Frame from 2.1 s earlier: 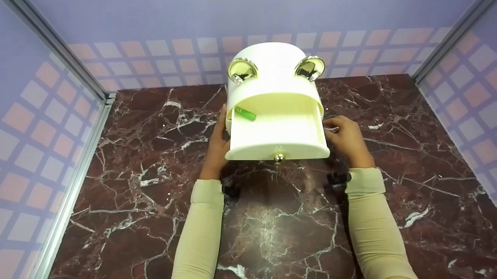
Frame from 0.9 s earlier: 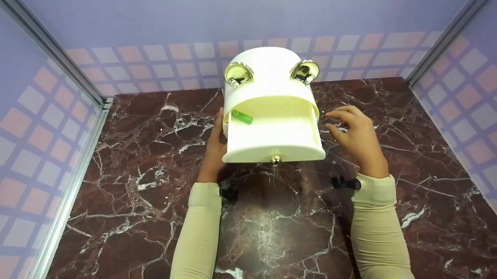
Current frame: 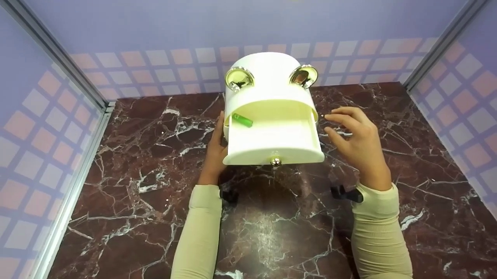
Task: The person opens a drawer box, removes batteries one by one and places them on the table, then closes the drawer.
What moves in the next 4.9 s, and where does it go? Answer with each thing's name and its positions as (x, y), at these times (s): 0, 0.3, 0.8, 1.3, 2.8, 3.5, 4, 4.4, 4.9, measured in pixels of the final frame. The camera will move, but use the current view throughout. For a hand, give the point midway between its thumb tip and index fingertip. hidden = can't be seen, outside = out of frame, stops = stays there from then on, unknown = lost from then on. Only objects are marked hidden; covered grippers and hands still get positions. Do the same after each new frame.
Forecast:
right hand: (323, 119) (322, 121) (312, 124) (309, 126) (273, 136) (262, 142) (257, 146) (260, 149) (273, 142)

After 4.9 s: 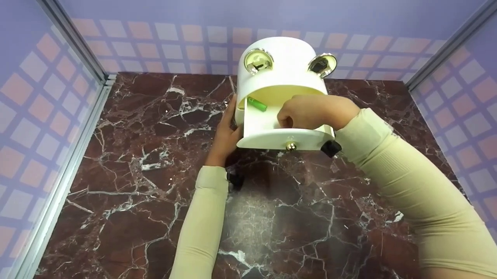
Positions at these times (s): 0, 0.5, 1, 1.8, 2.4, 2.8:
dark red battery: hidden hidden (290, 125) (296, 124) (307, 114) (315, 110)
right hand: (286, 128) (293, 125) (292, 126) (293, 126) (304, 114) (314, 111)

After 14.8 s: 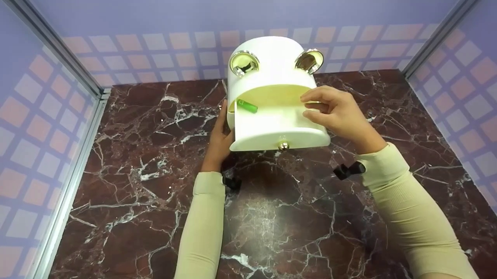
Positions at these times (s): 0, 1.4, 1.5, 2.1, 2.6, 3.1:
right hand: (301, 105) (278, 103) (277, 103) (268, 101) (261, 107) (256, 110)

